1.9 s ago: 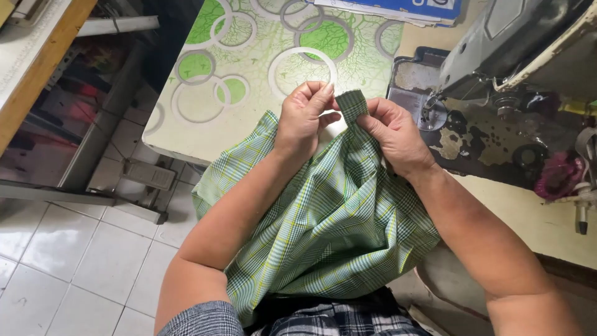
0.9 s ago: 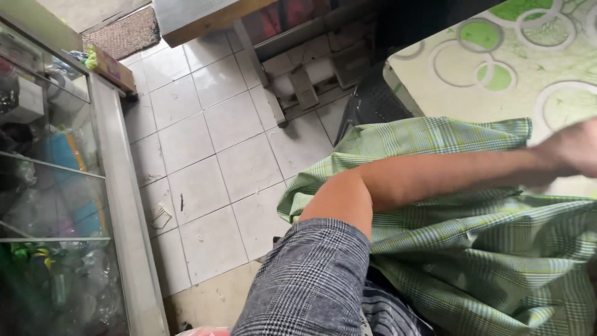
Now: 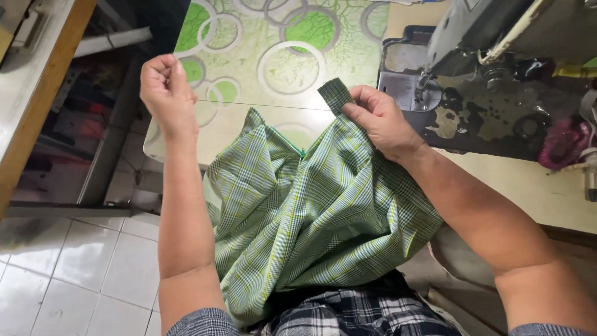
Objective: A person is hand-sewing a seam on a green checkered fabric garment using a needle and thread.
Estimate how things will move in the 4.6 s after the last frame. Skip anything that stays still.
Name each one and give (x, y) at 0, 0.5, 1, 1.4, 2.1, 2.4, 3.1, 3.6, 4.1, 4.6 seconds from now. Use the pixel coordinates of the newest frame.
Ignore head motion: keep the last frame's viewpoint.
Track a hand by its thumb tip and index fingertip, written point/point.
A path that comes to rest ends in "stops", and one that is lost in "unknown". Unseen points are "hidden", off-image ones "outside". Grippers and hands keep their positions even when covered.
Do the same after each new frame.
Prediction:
green checkered garment: (317, 210) (316, 210) (319, 207) (319, 204) (300, 224) (296, 223) (299, 217) stops
left hand: (175, 65)/(175, 65) (327, 117)/(323, 106) (327, 119)/(319, 119) (327, 120)/(324, 111) (319, 128)/(313, 117) (318, 130)/(311, 123) (296, 127)/(310, 110) (296, 126)/(308, 116) (299, 127)/(310, 116) (304, 120)/(314, 93)
right hand: (342, 106)/(339, 105) (326, 109)/(330, 111) (328, 112)/(332, 111) (327, 131)/(325, 108) (318, 122)/(320, 118) (317, 123)/(320, 120) stops

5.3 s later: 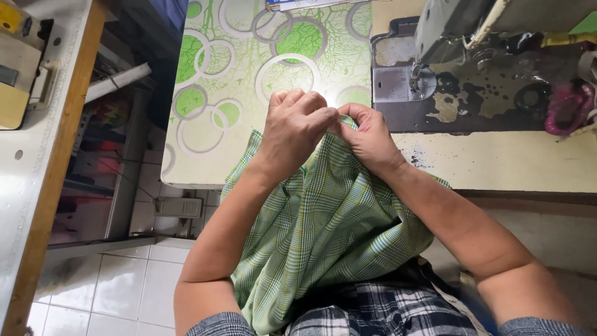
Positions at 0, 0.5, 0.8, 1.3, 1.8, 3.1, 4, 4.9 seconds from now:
needle with green thread: hidden hidden (340, 233) (324, 248) (326, 245) hidden (328, 122) (279, 99)
left hand: (334, 114)/(337, 118) (329, 188)/(331, 180) (343, 309)/(344, 290) outside outside (319, 124)/(325, 120) (330, 129)/(329, 113) (332, 116)/(333, 110)
right hand: (322, 119)/(326, 123) (327, 121)/(331, 119) (330, 119)/(338, 115) (331, 118)/(340, 116) (331, 119)/(334, 115) (331, 118)/(334, 118) (331, 118)/(334, 118) (326, 124)/(328, 122)

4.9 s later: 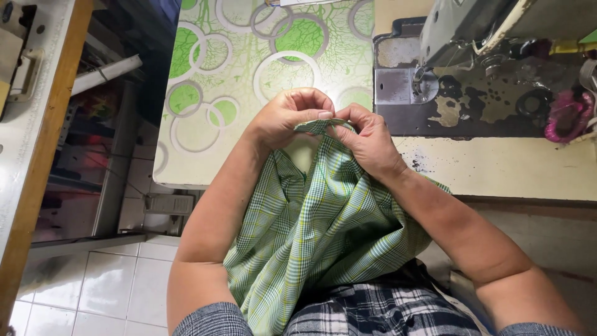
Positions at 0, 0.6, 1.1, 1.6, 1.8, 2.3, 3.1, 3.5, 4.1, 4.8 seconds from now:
needle with green thread: (277, 99) (251, 85) (229, 110) (293, 121) hidden hidden hidden hidden hidden hidden
left hand: (332, 118)/(333, 111) (210, 68)/(212, 72) (159, 104)/(159, 105) (286, 104)/(289, 96) (314, 122)/(318, 110) (311, 134)/(317, 125) (312, 132)/(320, 120) (313, 132)/(322, 120) (308, 133)/(316, 125) (309, 130)/(321, 117)

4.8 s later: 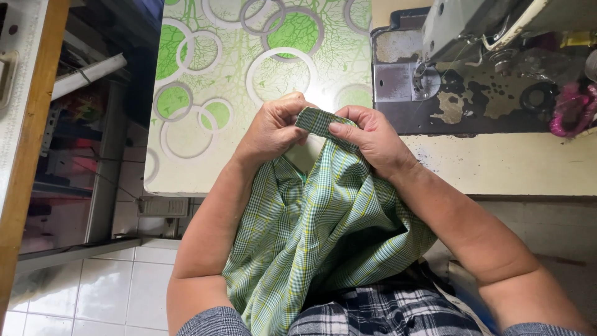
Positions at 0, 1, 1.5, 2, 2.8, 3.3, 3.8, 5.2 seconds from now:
green checkered garment: (326, 222) (324, 222) (325, 221) (325, 221) (328, 228) (329, 235) (327, 227) (331, 236)
left hand: (308, 132)/(322, 118) (317, 132)/(322, 118) (309, 134)/(319, 119) (317, 131)/(323, 115) (329, 122)/(334, 116) (344, 163)/(349, 156) outside (309, 146)/(316, 143)
right hand: (330, 126)/(331, 127) (329, 127)/(330, 127) (329, 127)/(330, 128) (329, 127)/(330, 128) (322, 124)/(326, 124) (318, 129)/(327, 127) (322, 128)/(329, 127) (324, 127)/(328, 126)

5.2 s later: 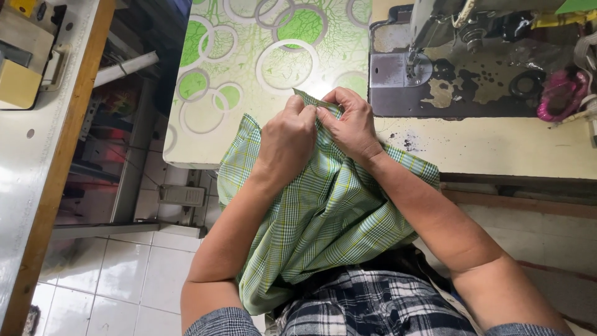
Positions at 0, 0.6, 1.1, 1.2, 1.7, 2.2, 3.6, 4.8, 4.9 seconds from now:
needle with green thread: hidden hidden (308, 122) (307, 122) hidden hidden (237, 89) hidden hidden
left hand: (304, 121)/(310, 118) (306, 123)/(312, 119) (311, 120)/(321, 102) (314, 119)/(321, 100) (320, 112)/(312, 97) (309, 88)/(312, 91) (174, 79)/(173, 78) (312, 110)/(312, 99) (311, 109)/(311, 99)

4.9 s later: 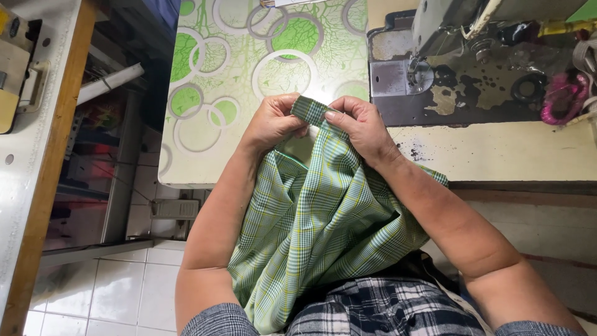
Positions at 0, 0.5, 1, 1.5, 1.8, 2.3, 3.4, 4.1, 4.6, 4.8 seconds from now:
left hand: (313, 122)/(312, 112) (312, 123)/(312, 116) (314, 121)/(314, 112) (317, 125)/(319, 102) (320, 122)/(311, 92) (325, 110)/(325, 109) (220, 199)/(228, 196) (306, 112)/(312, 113) stops

